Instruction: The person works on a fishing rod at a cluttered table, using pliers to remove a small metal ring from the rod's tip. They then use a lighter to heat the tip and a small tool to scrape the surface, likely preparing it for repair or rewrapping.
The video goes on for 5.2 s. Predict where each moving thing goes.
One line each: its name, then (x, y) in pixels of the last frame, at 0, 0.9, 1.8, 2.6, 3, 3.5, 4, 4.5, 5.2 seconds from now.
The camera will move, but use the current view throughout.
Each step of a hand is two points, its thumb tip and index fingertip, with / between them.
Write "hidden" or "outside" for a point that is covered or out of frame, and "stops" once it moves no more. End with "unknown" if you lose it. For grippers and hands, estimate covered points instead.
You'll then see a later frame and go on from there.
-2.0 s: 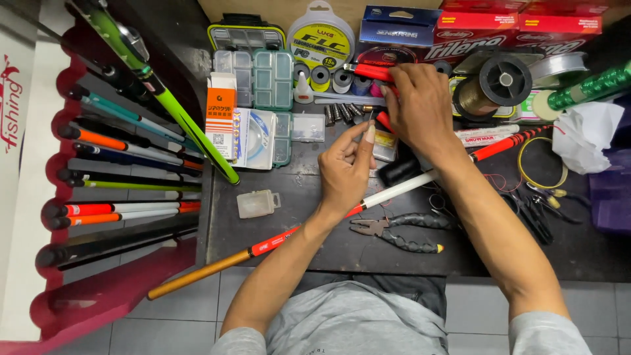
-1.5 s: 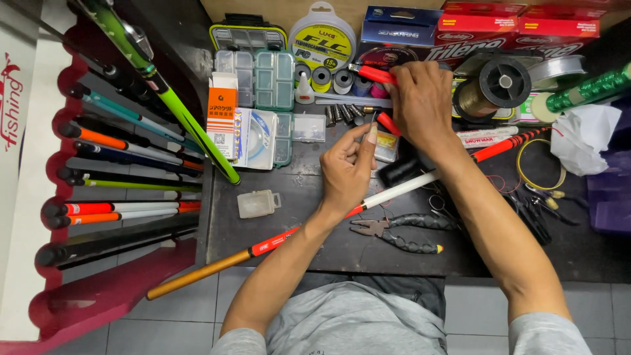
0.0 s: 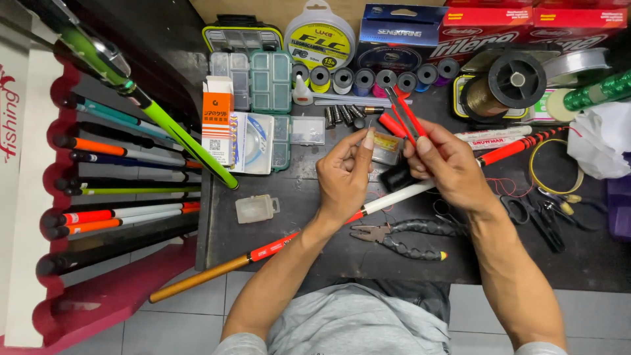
red utility knife: (407, 119) (409, 138) (403, 144) (397, 142) (401, 146) (400, 144) (402, 147) (416, 134) (405, 148)
left hand: (370, 141)/(373, 130) (367, 143)/(370, 127) (376, 147)/(371, 135) (372, 143)/(369, 135) (380, 146)/(376, 133) (378, 145)/(373, 136) (379, 148)/(375, 134) (383, 147)/(378, 128) (381, 149)/(384, 137)
right hand: (419, 142)/(405, 119) (412, 144)/(403, 125) (401, 147)/(397, 131) (396, 148)/(394, 134) (397, 149)/(395, 137) (398, 148)/(397, 137) (399, 150)/(397, 139) (411, 140)/(410, 126) (401, 152)/(401, 139)

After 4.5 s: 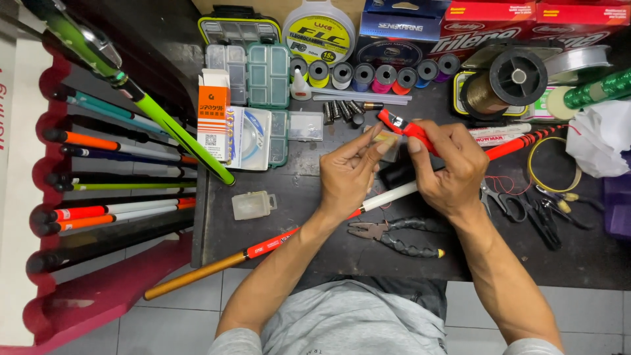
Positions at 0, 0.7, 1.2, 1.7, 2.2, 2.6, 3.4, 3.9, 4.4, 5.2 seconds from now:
red utility knife: (417, 133) (406, 147) stops
left hand: (383, 146)/(379, 126) (381, 148)/(384, 135) (386, 147)/(387, 130) (387, 150)/(389, 130) (382, 148)/(389, 142) (388, 150)/(393, 132) (385, 150)/(391, 134) (379, 150)/(387, 146) (389, 146)/(392, 127) (383, 148)/(390, 156)
right hand: (412, 139)/(411, 124) (402, 151)/(402, 138) (403, 152)/(404, 140) stops

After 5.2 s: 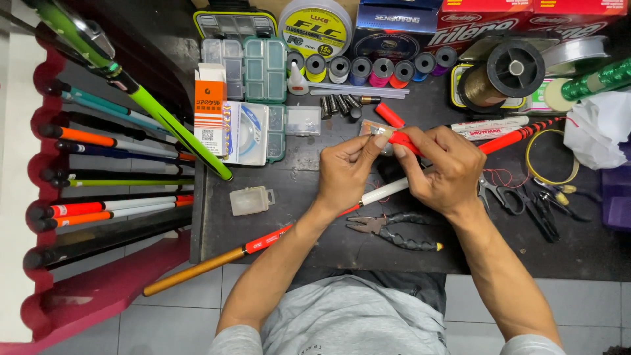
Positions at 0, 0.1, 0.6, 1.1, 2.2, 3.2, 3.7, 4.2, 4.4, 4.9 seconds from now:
thin dark rod tip piece: hidden (370, 141) (368, 142) (366, 144) hidden hidden hidden hidden (365, 156) (366, 152)
left hand: (381, 140)/(388, 149) (382, 142)/(388, 147) (379, 142)/(386, 150) (385, 142)/(392, 125) (388, 145)/(391, 125) (385, 146)/(395, 126) (380, 141)/(386, 151) (403, 152)/(395, 152) (400, 156)/(384, 166) (399, 153)/(366, 173)

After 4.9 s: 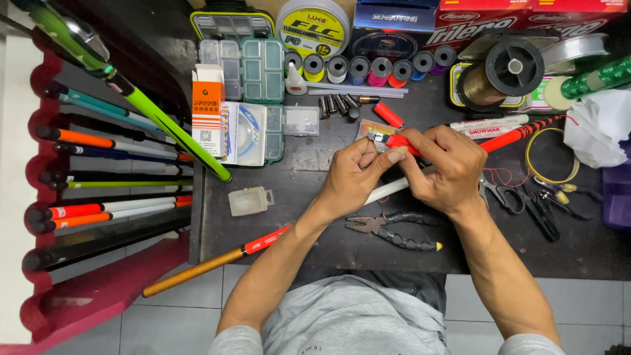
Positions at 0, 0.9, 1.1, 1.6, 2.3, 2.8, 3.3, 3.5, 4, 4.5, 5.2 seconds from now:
red utility knife: (400, 143) (399, 144) (398, 145) (403, 145) (398, 148) (406, 139) (413, 137) (403, 148) (408, 142) (418, 135) (415, 138)
thin dark rod tip piece: (364, 152) (363, 149) (363, 150) (362, 146) (362, 152) (365, 148) (367, 149) (364, 149) (366, 148) (359, 139) hidden
left hand: (397, 152)/(364, 173) (395, 152)/(356, 174) (395, 152)/(355, 174) (399, 160)/(350, 173) (398, 156)/(355, 173) (399, 156)/(356, 175) (402, 160)/(355, 175) (399, 160)/(354, 174) (399, 160)/(357, 174) (382, 139)/(382, 135) (361, 129)/(360, 124)
right hand: (400, 145)/(402, 137) (398, 147)/(398, 140) (398, 147)/(400, 140) (398, 147)/(401, 136) (399, 146)/(400, 140) (403, 142)/(402, 134) (404, 141)/(404, 132) (398, 147)/(399, 140) (402, 142)/(403, 134) (406, 136)/(410, 122) (403, 139)/(411, 124)

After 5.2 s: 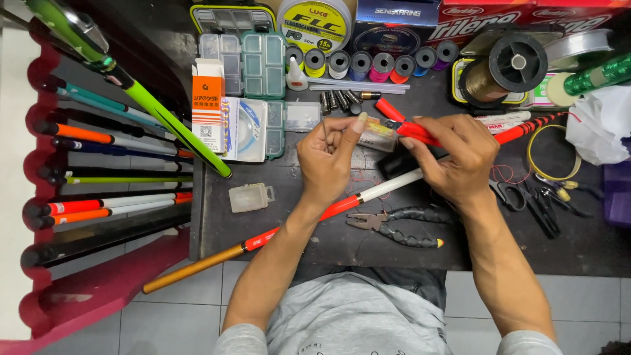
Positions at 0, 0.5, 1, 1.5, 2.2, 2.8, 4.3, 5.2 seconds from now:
red utility knife: (418, 133) (437, 125) (433, 128) (423, 144) (431, 121) (432, 108) (383, 59) (383, 59)
thin dark rod tip piece: hidden hidden (353, 116) hidden hidden (338, 133) hidden hidden
left hand: (364, 124)/(363, 119) (345, 122)/(347, 138) (358, 123)/(351, 135) (377, 139)/(364, 164) (365, 136)/(363, 156) (358, 131)/(360, 149) (332, 133)/(365, 134) (384, 143)/(388, 128)
right hand: (406, 135)/(414, 120) (421, 125)/(431, 109) (419, 129)/(427, 112) (385, 152)/(387, 136) (408, 126)/(417, 101) (432, 128)/(424, 106) (369, 128)/(367, 124) (457, 198)/(457, 181)

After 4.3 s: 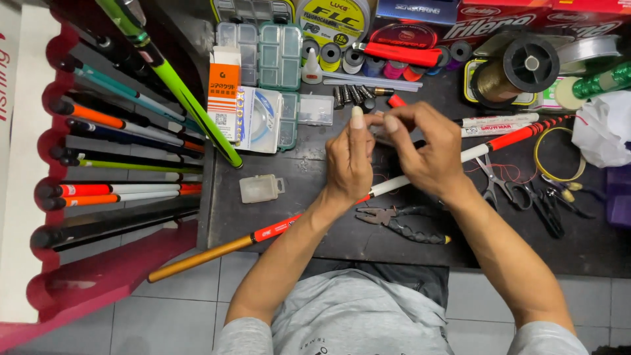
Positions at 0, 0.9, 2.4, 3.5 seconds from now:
red and white fishing rod with gold handle: (377, 189) (377, 189) (386, 193) (366, 223)
left hand: (352, 122)/(384, 125) (404, 133)/(410, 119) (389, 201)/(383, 193) (345, 265)/(327, 258)
right hand: (389, 118)/(386, 115) (470, 192)/(471, 176) (511, 218)/(496, 220) (418, 174)/(407, 176)

